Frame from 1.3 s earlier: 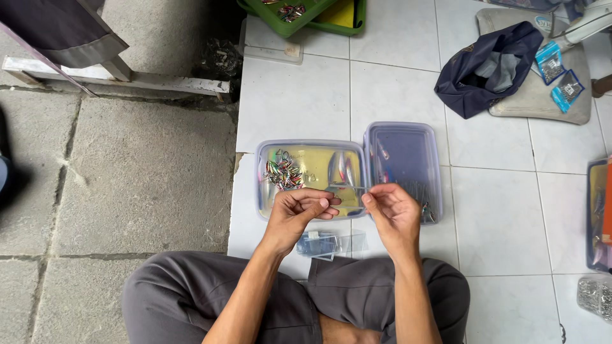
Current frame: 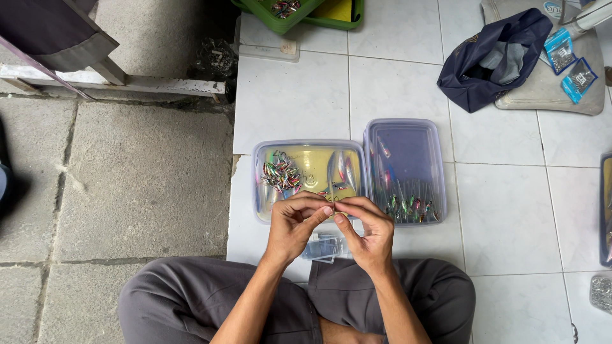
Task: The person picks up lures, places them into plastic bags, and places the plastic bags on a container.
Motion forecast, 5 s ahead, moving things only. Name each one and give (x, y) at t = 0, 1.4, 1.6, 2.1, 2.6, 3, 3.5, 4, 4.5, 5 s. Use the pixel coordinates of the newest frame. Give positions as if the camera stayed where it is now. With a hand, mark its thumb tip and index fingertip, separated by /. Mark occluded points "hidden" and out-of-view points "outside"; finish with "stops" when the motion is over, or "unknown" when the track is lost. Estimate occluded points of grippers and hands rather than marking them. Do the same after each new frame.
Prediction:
small clear plastic bag: (334, 204) (344, 207) (343, 205) (329, 197) (337, 208) (344, 211) (344, 209) (309, 219) (306, 220) (303, 218)
left hand: (333, 209)/(333, 203) (341, 214)/(347, 207) (342, 214)/(346, 202) (319, 196)/(297, 174) (337, 217)/(342, 210) (336, 214)/(335, 218) (339, 215)/(338, 220) (294, 195)/(310, 191) (284, 185)/(301, 185) (283, 183)/(301, 201)
right hand: (337, 212)/(335, 204) (345, 213)/(343, 209) (345, 212)/(344, 209) (332, 216)/(332, 216) (340, 212)/(338, 214) (345, 216)/(345, 218) (346, 212)/(346, 207) (317, 220)/(323, 219) (314, 219)/(317, 220) (305, 224)/(320, 212)

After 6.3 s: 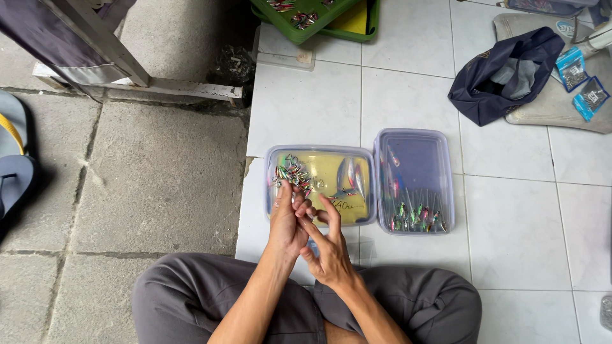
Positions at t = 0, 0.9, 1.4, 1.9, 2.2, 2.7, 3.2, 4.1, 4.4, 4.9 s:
small clear plastic bag: (300, 210) (290, 214) (300, 209) (311, 212) (312, 211) (315, 216) (316, 222) (300, 213) stops
small pink and silver lure: (342, 194) (343, 196) (338, 197) (335, 204) (338, 205) (336, 210) (341, 220) (308, 221) (307, 217) (301, 220)
left hand: (284, 180)/(295, 190) (266, 178)/(281, 187) (319, 191)/(314, 189) (337, 206)/(329, 196) (339, 209)/(332, 199) (341, 214)/(335, 203) (342, 225)/(338, 208) (275, 182)/(292, 190) (274, 184)/(290, 192) (270, 188)/(284, 194)
right hand: (305, 251)/(298, 213) (352, 198)/(351, 194) (342, 200)/(348, 195) (337, 206)/(352, 209) (342, 206)/(353, 203) (339, 209)/(337, 196) (346, 220)/(339, 216) (314, 221)/(310, 218) (315, 218)/(313, 214) (310, 221)/(307, 218)

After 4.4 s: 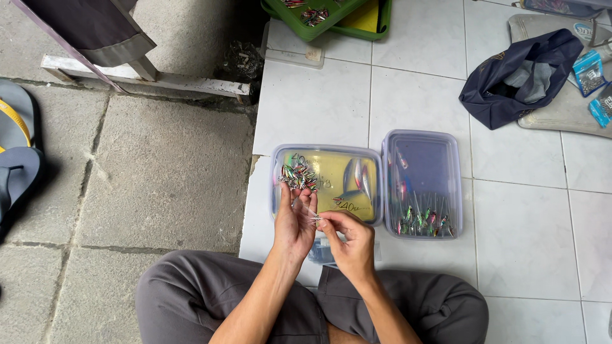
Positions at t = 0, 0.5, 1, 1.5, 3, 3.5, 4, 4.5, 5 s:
left hand: (282, 183)/(297, 192) (277, 187)/(290, 193) (276, 187)/(290, 193) (280, 187)/(296, 190) (282, 182)/(303, 191) (275, 183)/(307, 187) (282, 181)/(317, 192) (275, 180)/(304, 186) (288, 179)/(318, 192)
right hand: (323, 220)/(321, 215) (317, 223)/(315, 219) (317, 223)/(315, 219) (317, 221)/(315, 216) (324, 226)/(302, 212) (322, 227)/(300, 208) (317, 224)/(311, 206) (323, 224)/(307, 213) (316, 224)/(315, 212)

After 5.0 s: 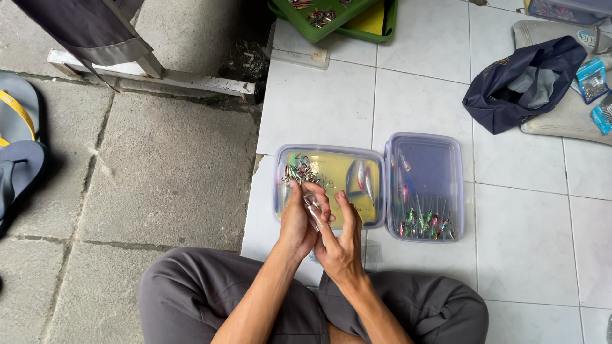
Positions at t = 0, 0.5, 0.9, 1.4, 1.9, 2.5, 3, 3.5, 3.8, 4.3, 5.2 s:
small clear plastic bag: (313, 209) (308, 207) (305, 207) (321, 220) (328, 228) (325, 219) (328, 220) (329, 219) (330, 219) (315, 215) (310, 215)
small pink and silver lure: (314, 215) (312, 217) (335, 215) (350, 210) (350, 212) (356, 215) (358, 211) (359, 212) (360, 214) (349, 221) (315, 224)
left hand: (292, 180)/(322, 193) (281, 184)/(308, 186) (291, 181)/(307, 185) (347, 213)/(341, 202) (349, 213)/(338, 205) (350, 214)/(344, 198) (357, 222)/(348, 201) (356, 219)/(347, 201) (357, 220)/(349, 201) (297, 181)/(312, 192) (286, 184)/(299, 191)
right hand: (320, 225)/(319, 213) (320, 225)/(313, 225) (345, 212)/(343, 206) (364, 205)/(362, 188) (358, 210)/(353, 206) (361, 211)/(357, 210) (367, 205)/(362, 205) (368, 209)/(363, 205) (366, 214)/(363, 210) (355, 218)/(354, 215) (323, 227)/(323, 224)

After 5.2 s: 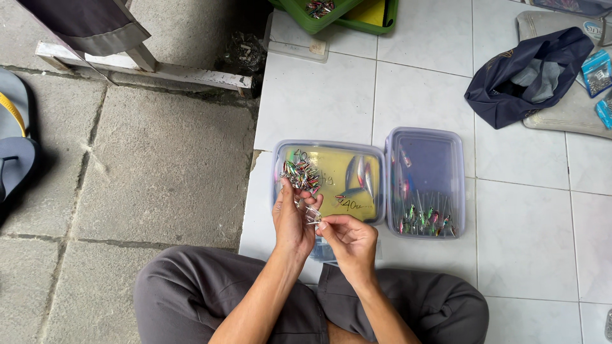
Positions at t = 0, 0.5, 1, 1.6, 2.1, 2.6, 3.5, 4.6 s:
small pink and silver lure: (314, 222) (310, 220) (309, 217) (307, 215) (306, 213) (304, 210) (312, 211) (310, 209)
left hand: (284, 180)/(297, 187) (280, 181)/(295, 188) (271, 183)/(297, 190) (275, 185)/(313, 196) (274, 182)/(309, 193) (270, 181)/(307, 185) (280, 183)/(311, 189) (282, 180)/(310, 186)
right hand: (322, 225)/(322, 221) (319, 224)/(316, 224) (319, 224)/(321, 223) (306, 257)/(304, 207) (312, 258)/(306, 211) (317, 260)/(306, 217) (319, 252)/(309, 221) (317, 262)/(310, 211)

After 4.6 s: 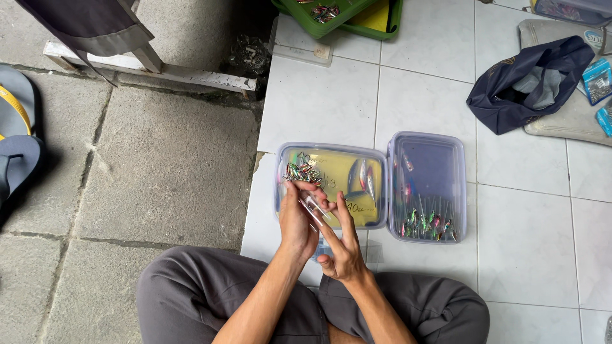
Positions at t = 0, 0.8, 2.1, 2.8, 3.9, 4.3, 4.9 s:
small clear plastic bag: (314, 208) (319, 201) (371, 216) (431, 210) hidden hidden hidden
small pink and silver lure: (314, 210) (316, 206) (366, 220) (427, 218) hidden hidden hidden
small clear plastic bag: hidden hidden hidden hidden (353, 239) (358, 224) (351, 233)
left hand: (286, 181)/(314, 188) (287, 182)/(319, 182) (361, 213)/(358, 201) (352, 201)/(350, 195) (345, 198)/(339, 195) (350, 228)/(354, 223) (352, 241)/(357, 240)
right hand: (320, 263)/(313, 213) (334, 227)/(332, 209) (389, 209)/(392, 195) (439, 204)/(437, 195) (352, 236)/(349, 230) (366, 224)/(362, 219) (350, 236)/(349, 228)

